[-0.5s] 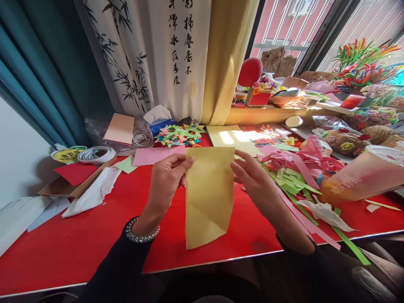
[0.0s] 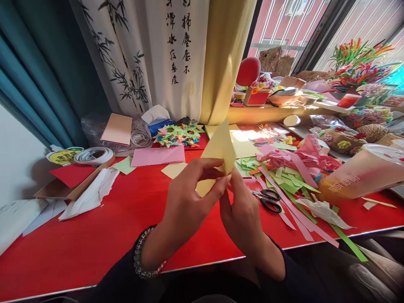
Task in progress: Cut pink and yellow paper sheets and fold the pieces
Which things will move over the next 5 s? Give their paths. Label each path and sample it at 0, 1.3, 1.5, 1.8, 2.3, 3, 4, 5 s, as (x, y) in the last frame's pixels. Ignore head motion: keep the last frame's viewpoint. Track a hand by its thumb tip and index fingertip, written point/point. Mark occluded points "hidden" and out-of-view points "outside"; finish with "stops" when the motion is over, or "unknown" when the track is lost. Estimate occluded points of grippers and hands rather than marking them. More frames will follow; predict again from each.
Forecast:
creased yellow paper sheet: (218, 156) (200, 204) (199, 207) (206, 211) (201, 192) (197, 186) (191, 211) (185, 212)
flat pale yellow paper strip: (177, 172) (177, 172) (177, 172) (177, 172) (177, 172) (177, 172) (177, 172) (213, 199)
left hand: (227, 180)/(225, 167) (161, 184)/(156, 180) (159, 189)/(156, 187) (192, 191)/(189, 188) (195, 149)/(191, 148) (182, 153)/(180, 155) (164, 181)/(164, 179) (160, 184)/(159, 184)
right hand: (224, 183)/(219, 162) (244, 183)/(236, 185) (242, 184)/(235, 184) (227, 164)/(223, 171) (213, 151)/(207, 146) (213, 164)/(207, 165) (208, 215)/(207, 220) (227, 249)/(222, 211)

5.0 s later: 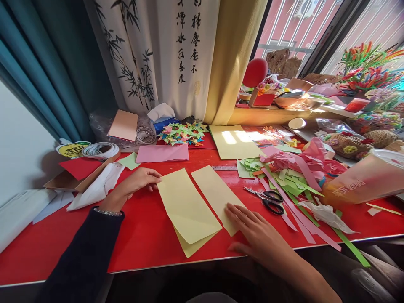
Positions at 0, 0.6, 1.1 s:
creased yellow paper sheet: (187, 209) (187, 222) hidden
flat pale yellow paper strip: (218, 196) (204, 207) (195, 218)
left hand: (164, 180)/(163, 180) (172, 183)/(170, 183) (173, 181)/(173, 182)
right hand: (228, 246)/(224, 209) (244, 236)/(217, 216) (207, 260)/(188, 242)

